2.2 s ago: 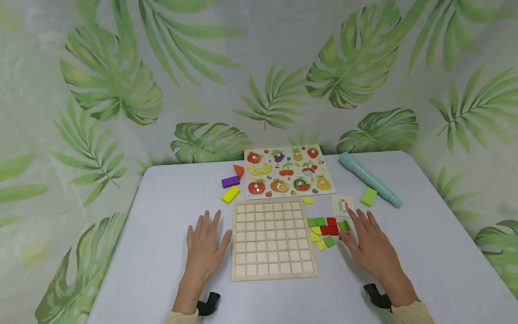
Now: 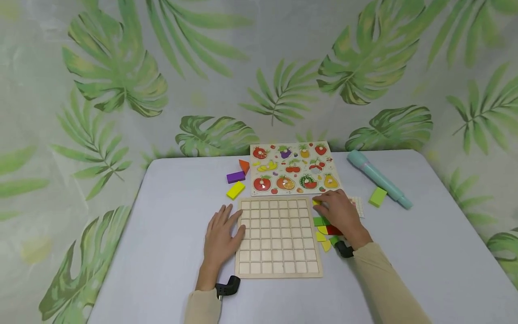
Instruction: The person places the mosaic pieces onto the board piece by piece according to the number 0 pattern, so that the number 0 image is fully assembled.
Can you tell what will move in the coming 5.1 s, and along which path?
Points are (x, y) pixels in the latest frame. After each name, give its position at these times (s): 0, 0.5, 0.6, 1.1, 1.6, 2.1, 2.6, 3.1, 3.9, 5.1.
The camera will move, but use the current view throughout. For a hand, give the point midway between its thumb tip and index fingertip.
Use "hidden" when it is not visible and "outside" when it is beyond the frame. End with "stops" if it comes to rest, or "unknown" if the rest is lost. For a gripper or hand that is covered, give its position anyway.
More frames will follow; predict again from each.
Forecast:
yellow quarter-circle tile: (316, 203) (315, 205) (316, 206) (315, 205) (298, 207) (277, 210) (266, 214) stops
right hand: (317, 204) (317, 206) (317, 207) (317, 206) (299, 208) (280, 213) (269, 215) (269, 215) (276, 215) (330, 216)

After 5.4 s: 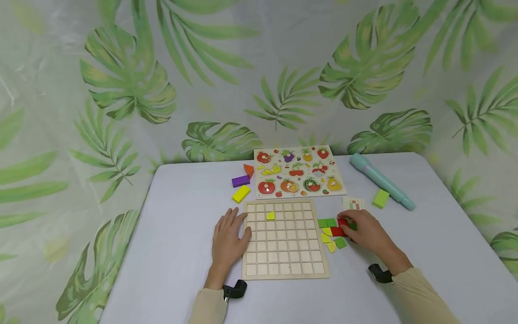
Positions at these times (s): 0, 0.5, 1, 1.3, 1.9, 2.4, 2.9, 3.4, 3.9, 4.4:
red square tile: (342, 221) (343, 223) (338, 218) (325, 216) (294, 214) (285, 213) (282, 216) stops
right hand: (342, 221) (344, 224) (340, 220) (327, 216) (296, 214) (286, 213) (286, 216) (282, 216) (281, 215) (302, 209)

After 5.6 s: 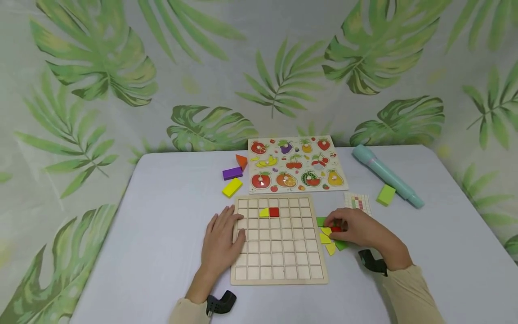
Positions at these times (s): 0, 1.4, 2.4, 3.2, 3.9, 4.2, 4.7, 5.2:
yellow quarter-circle tile: (326, 230) (329, 231) (327, 229) (313, 216) (292, 209) (286, 212) stops
right hand: (330, 231) (329, 233) (327, 231) (315, 217) (293, 212) (288, 212) stops

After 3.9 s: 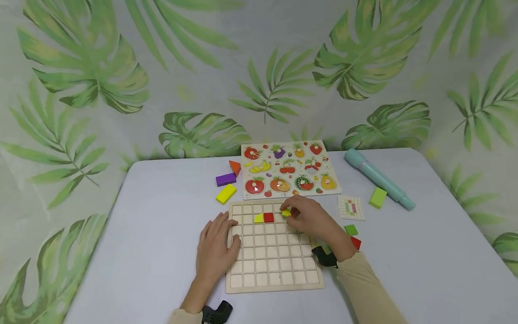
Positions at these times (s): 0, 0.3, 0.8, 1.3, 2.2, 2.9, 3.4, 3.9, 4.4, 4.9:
red square tile: (333, 232) (333, 232) (333, 232) (333, 232) (333, 232) (333, 232) (336, 228) (337, 227) (329, 219) (306, 221)
right hand: (288, 216) (283, 216) (282, 218) (284, 218) (304, 208) (330, 218) (336, 229) (336, 228) (329, 221) (305, 222)

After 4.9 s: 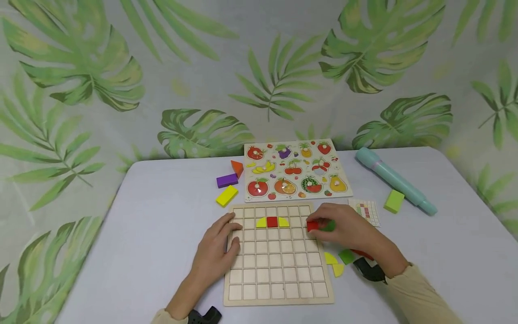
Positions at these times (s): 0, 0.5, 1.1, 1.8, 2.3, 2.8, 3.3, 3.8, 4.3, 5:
red square tile: (312, 226) (292, 230) (287, 233) stops
right hand: (311, 228) (291, 231) (286, 234) (286, 235) (289, 236) (292, 236) (320, 231) (342, 229) (357, 245) (359, 246)

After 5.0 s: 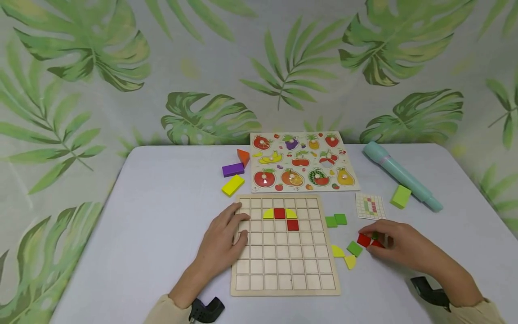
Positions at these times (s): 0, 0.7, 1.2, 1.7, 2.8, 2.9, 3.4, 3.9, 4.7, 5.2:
red square tile: (364, 240) (353, 233) (331, 231) (310, 234) (294, 239) stops
right hand: (367, 241) (356, 234) (333, 232) (312, 236) (296, 240) (297, 240) (300, 241) (324, 243) (369, 250) (379, 250)

